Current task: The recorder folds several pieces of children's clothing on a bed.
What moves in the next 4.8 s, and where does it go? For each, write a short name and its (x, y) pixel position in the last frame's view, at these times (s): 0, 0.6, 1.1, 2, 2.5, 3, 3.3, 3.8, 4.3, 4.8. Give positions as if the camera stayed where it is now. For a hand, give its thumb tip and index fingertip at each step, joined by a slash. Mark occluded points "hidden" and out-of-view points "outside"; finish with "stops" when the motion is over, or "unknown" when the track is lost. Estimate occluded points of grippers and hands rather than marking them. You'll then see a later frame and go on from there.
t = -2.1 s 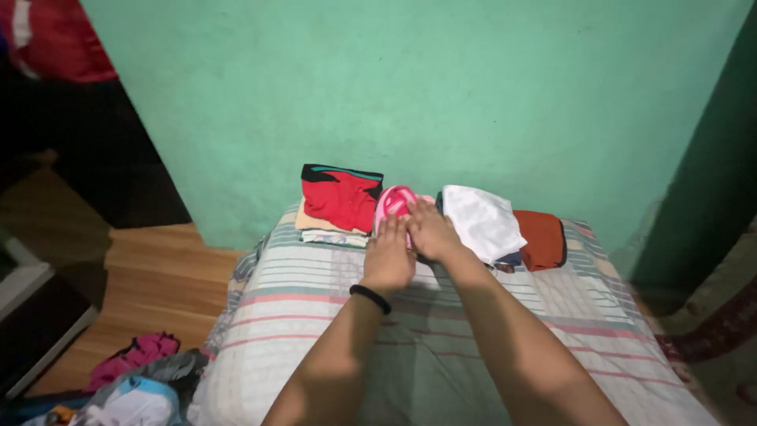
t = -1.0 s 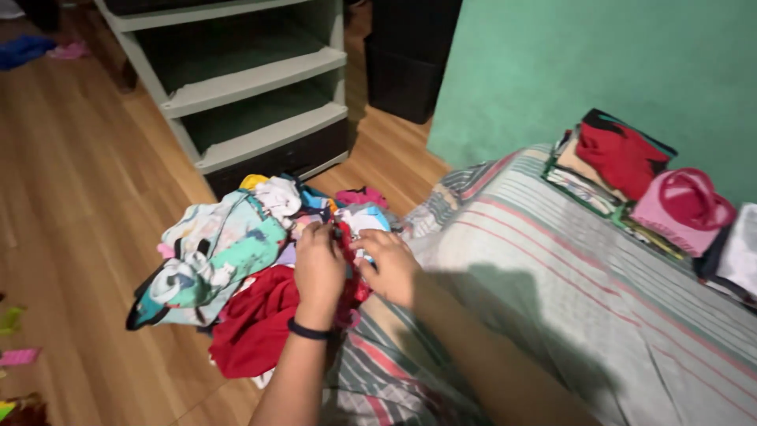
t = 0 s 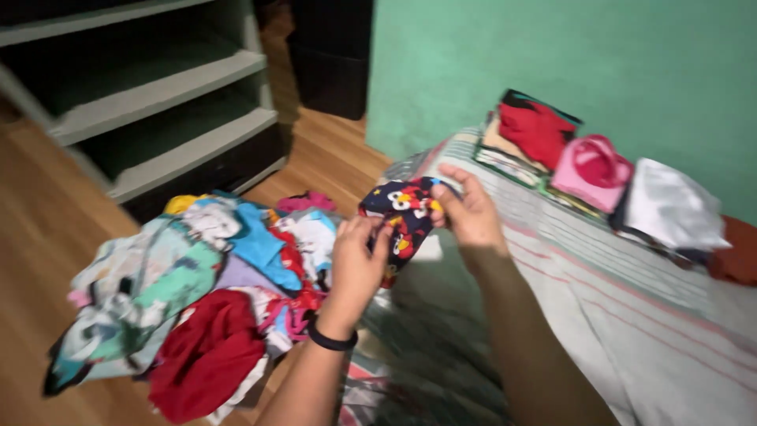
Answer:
navy Elmo-print children's shorts: (402, 218) (584, 263) (593, 275) (583, 262) (570, 263) (562, 265) (591, 267) (586, 276) (586, 282) (588, 293)
left hand: (387, 232)/(380, 223) (535, 209)/(529, 204) (598, 194)/(584, 174) (576, 280)/(576, 295) (527, 229)/(526, 233) (526, 241)/(524, 233) (587, 269)/(584, 223) (581, 254)/(570, 232) (575, 263)/(565, 237) (575, 273)/(565, 251)
right hand: (435, 191)/(436, 173) (726, 243)/(743, 234) (715, 256)/(739, 239) (640, 282)/(649, 272) (662, 312)/(676, 314) (610, 278)/(616, 282) (601, 254)/(603, 259) (629, 256)/(627, 247) (626, 270)/(620, 260) (629, 278)/(613, 264)

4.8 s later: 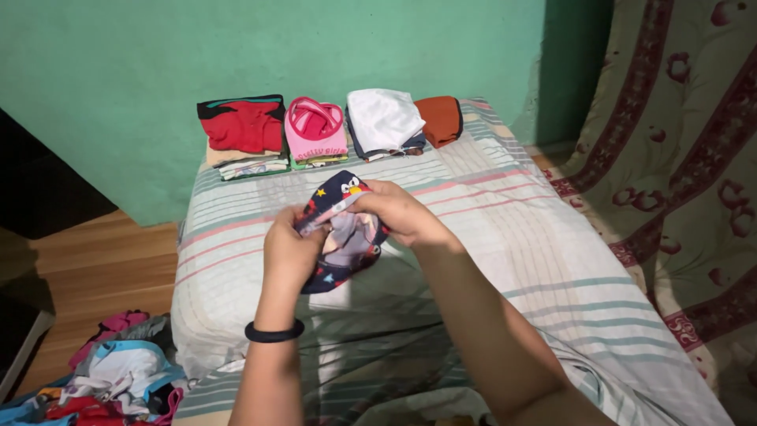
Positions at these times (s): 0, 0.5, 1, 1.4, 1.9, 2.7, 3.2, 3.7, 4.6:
navy Elmo-print children's shorts: (343, 233) (332, 237) (336, 229) (343, 209) (341, 220) (333, 240) (340, 221) (356, 225) (354, 238)
left hand: (326, 226)/(311, 214) (281, 208)/(303, 193) (344, 223)/(331, 199) (285, 228)/(280, 221) (332, 220)/(323, 201) (291, 213)/(319, 202) (321, 214)/(319, 206) (294, 208)/(297, 208) (300, 191)/(299, 196)
right hand: (352, 204)/(340, 201) (348, 217)/(338, 209) (356, 167)/(349, 177) (449, 129)/(434, 138) (351, 209)/(351, 195) (355, 216)/(358, 203) (378, 165)/(369, 176) (413, 173)/(420, 167) (407, 199)/(405, 207)

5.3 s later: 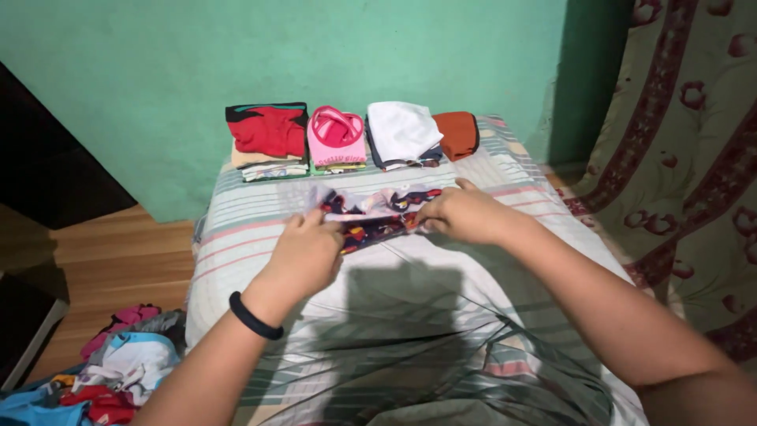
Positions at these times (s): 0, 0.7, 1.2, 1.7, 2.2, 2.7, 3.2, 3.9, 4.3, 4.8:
navy Elmo-print children's shorts: (374, 217) (378, 184) (389, 185) (344, 178) (359, 188) (369, 232) (365, 239) stops
left hand: (333, 255)/(329, 249) (308, 185)/(307, 182) (367, 126)/(365, 110) (281, 76)/(286, 66) (270, 190)/(267, 196) (334, 231)/(328, 234) (400, 200)/(396, 204) (400, 202)/(403, 202) stops
right hand: (429, 232)/(424, 225) (430, 172)/(432, 165) (419, 89)/(425, 73) (387, 205)/(395, 193) (443, 185)/(440, 173) (443, 258)/(447, 249) (436, 268)/(449, 260) (444, 270)/(452, 269) (443, 274)/(451, 271) (441, 276)/(444, 264)

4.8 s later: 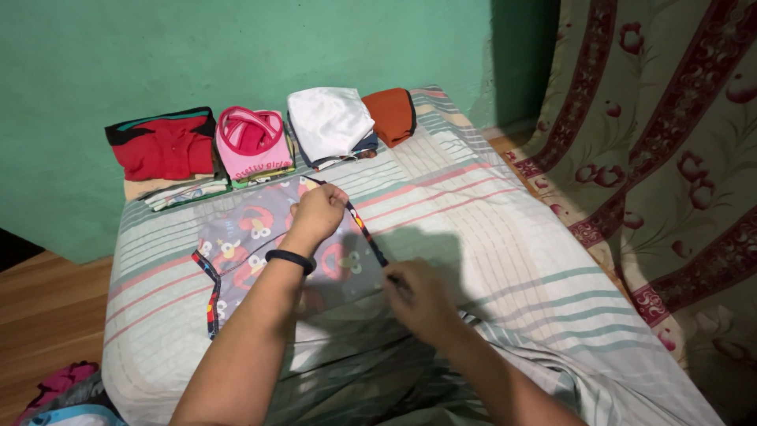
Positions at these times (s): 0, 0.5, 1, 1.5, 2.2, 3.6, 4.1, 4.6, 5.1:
navy Elmo-print children's shorts: (296, 251) (298, 242) (305, 241) (304, 240) (298, 240) (316, 249) (313, 250) (322, 250) (311, 237)
left hand: (341, 202)/(344, 203) (350, 181)/(353, 178) (360, 198)/(355, 184) (292, 275)/(262, 251) (226, 244)/(203, 248) (230, 255)/(223, 253) (231, 257)/(225, 255) (228, 254)/(228, 253) (209, 253)/(208, 253)
right hand: (384, 287)/(386, 273) (405, 257)/(409, 244) (417, 244)/(426, 228) (328, 235)/(326, 225) (321, 181)/(332, 179) (345, 202)/(348, 200) (333, 201)/(330, 196) (347, 211)/(366, 209) (335, 132)/(340, 139)

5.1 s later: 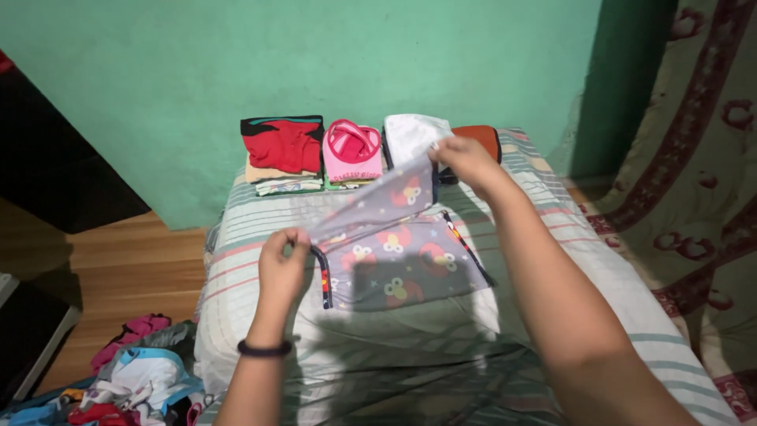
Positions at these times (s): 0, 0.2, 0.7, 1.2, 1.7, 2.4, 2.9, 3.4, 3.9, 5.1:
navy Elmo-print children's shorts: (393, 243) (404, 261) (403, 265) (406, 263) (408, 266) (411, 270) (407, 250) (402, 161) (378, 191) (384, 233)
left hand: (305, 237)/(304, 238) (325, 292)/(321, 288) (436, 224)/(432, 222) (437, 216)/(435, 217) (431, 211)/(432, 210) (445, 221)/(440, 210) (427, 189)/(430, 182) (345, 121)/(350, 113) (319, 120)/(319, 112) (342, 229)/(335, 245)
right hand: (432, 152)/(434, 159) (476, 232)/(473, 231) (463, 278)/(476, 279) (467, 272)/(475, 276) (470, 281)/(480, 272) (477, 284)/(489, 282) (460, 253)/(464, 248) (467, 129)/(472, 122) (427, 122)/(429, 119) (428, 218)/(428, 226)

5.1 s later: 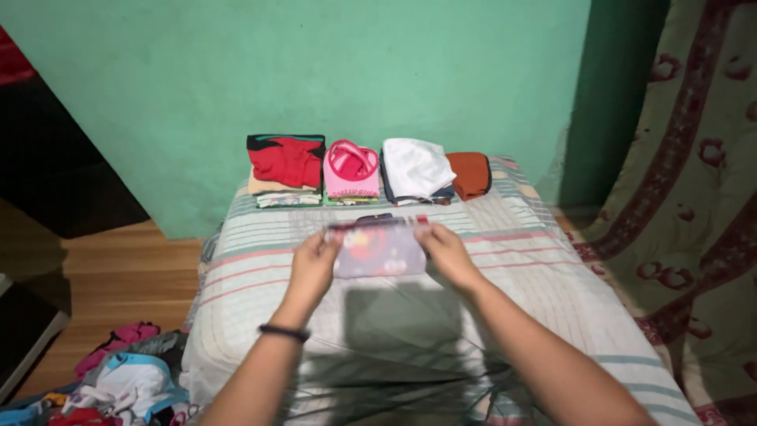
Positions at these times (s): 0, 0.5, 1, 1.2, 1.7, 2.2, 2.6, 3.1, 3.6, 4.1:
navy Elmo-print children's shorts: (377, 247) (368, 240) (371, 241) (368, 241) (368, 241) (373, 246) (373, 248) (369, 244) (365, 246) (404, 246)
left hand: (337, 242)/(330, 257) (330, 221)/(323, 227) (327, 230)/(312, 232) (335, 265)/(323, 270) (324, 271)/(321, 270) (355, 246)/(348, 228) (373, 257)/(360, 231) (377, 255)/(361, 229) (406, 264)/(398, 241) (406, 247)/(424, 242)
right hand: (420, 234)/(419, 242) (399, 215)/(410, 222) (417, 223)/(421, 229) (419, 251)/(423, 253) (419, 254)/(421, 254) (396, 246)/(394, 229) (397, 260)/(392, 237) (410, 265)/(413, 261) (425, 247)/(419, 244) (438, 218)/(411, 240)

